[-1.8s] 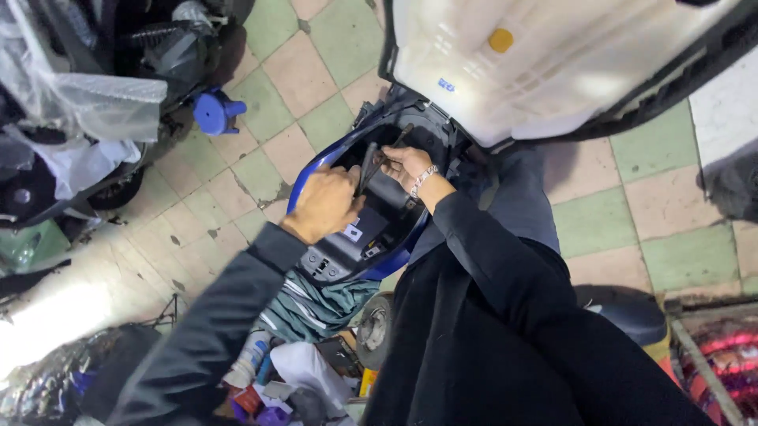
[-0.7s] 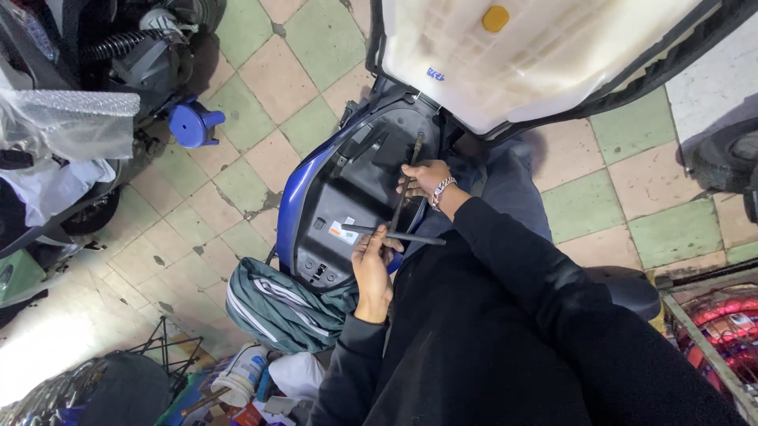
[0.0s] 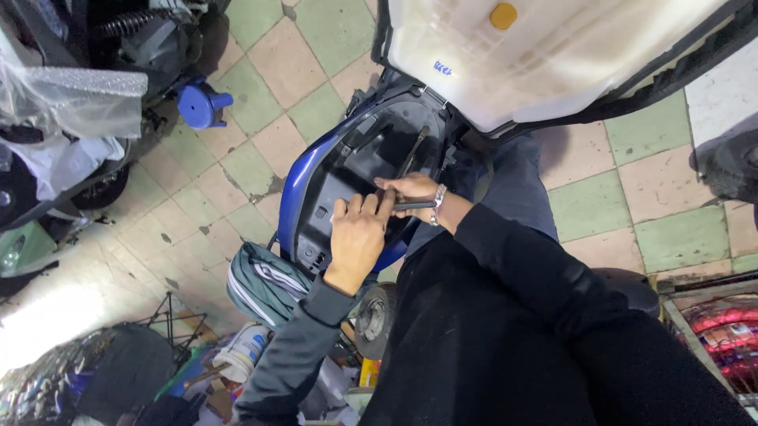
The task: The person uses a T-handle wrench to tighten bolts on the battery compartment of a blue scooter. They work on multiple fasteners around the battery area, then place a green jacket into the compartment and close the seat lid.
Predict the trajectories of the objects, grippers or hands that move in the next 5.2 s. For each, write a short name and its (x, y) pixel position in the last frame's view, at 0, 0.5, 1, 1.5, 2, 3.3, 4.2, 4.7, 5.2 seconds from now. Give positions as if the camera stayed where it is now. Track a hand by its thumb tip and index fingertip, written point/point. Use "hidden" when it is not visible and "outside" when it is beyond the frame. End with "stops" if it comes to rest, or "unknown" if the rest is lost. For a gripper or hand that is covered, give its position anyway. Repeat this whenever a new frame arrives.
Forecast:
T-handle wrench: (398, 178) (400, 183) (396, 178) (400, 180) (383, 203) (397, 173) (390, 190) (405, 168) (417, 211)
left hand: (387, 217)/(395, 199) (430, 214)/(422, 212) (390, 244)/(400, 230) (385, 237)/(374, 226) (383, 229)/(376, 218) (431, 174)/(430, 172) (428, 168)/(424, 159) (417, 164)/(415, 154) (441, 182)/(429, 160)
right hand: (376, 182)/(384, 191) (374, 186)/(384, 198) (385, 177)/(381, 180) (388, 179)/(386, 181) (390, 206)/(378, 184) (402, 204)/(393, 196) (357, 217)/(389, 216) (369, 170)/(379, 193) (419, 230)/(417, 209)

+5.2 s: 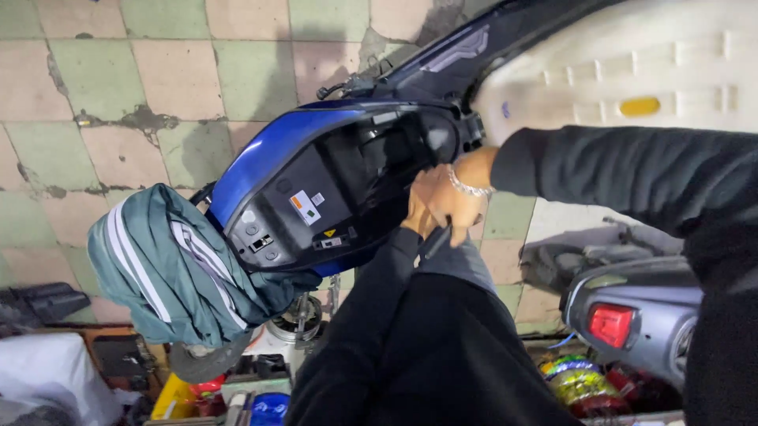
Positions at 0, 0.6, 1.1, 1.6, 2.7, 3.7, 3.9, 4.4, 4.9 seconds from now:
T-handle wrench: (441, 225) (440, 196) (456, 180) (451, 207) (469, 171) (441, 291) (441, 293) (438, 298) (453, 305)
left hand: (462, 206)/(456, 181) (462, 167)/(456, 165) (452, 185)/(441, 169) (434, 219)/(445, 242) (466, 153)/(440, 182) (355, 228)/(364, 228) (361, 231)/(372, 231) (355, 237)/(366, 233) (349, 226)/(356, 227)
right hand: (465, 246)/(460, 224) (434, 186)/(462, 212) (465, 178)/(464, 186) (448, 205)/(459, 183) (461, 189)/(456, 190) (473, 318)/(462, 306) (477, 324)/(464, 312) (474, 325)/(486, 353) (494, 324)/(487, 344)

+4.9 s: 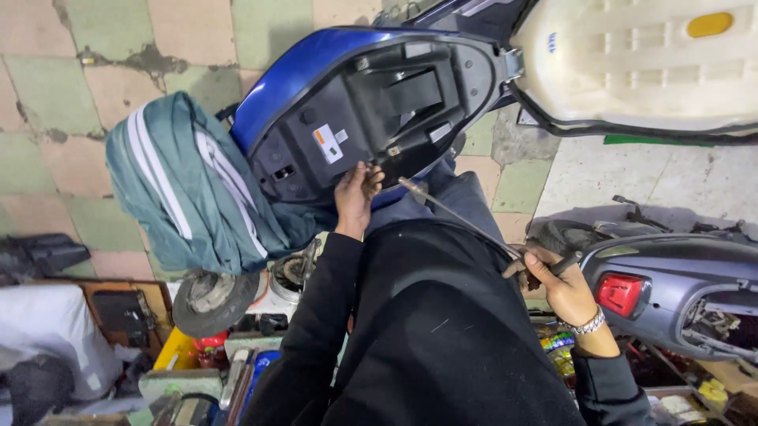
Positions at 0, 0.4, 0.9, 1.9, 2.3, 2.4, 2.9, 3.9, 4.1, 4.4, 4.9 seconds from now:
T-handle wrench: (480, 233) (564, 231) (628, 239) (526, 245) (537, 245) (537, 247) (558, 252) (569, 253) (571, 244) (566, 232) (525, 231)
green jacket with white stripes: (195, 187) (195, 187) (195, 187) (262, 161) (406, 108) (410, 121) (417, 101) (435, 121) (435, 121) (435, 121) hidden
black scooter seat with white underside: (663, 59) (663, 59) (663, 59) (663, 59) (663, 59) (663, 59) (663, 59) (710, 40) (698, 34) (636, 72) (371, 119)
left hand: (366, 162)/(373, 166) (462, 138)/(463, 144) (621, 200)/(600, 191) (263, 209)/(204, 231) (365, 170)/(329, 147) (362, 172)/(338, 149) (450, 124)/(412, 84) (721, 143)/(699, 108) (701, 134)/(688, 115) (603, 197)/(577, 178) (411, 199)/(410, 198)
right hand: (524, 250)/(513, 272) (589, 249)/(575, 244) (625, 242)/(615, 260) (525, 251)/(524, 273) (534, 252)/(530, 274) (537, 254)/(532, 275) (553, 261)/(545, 276) (555, 252)/(551, 263) (557, 254)/(554, 264) (553, 243)/(551, 250) (515, 248)/(517, 254)

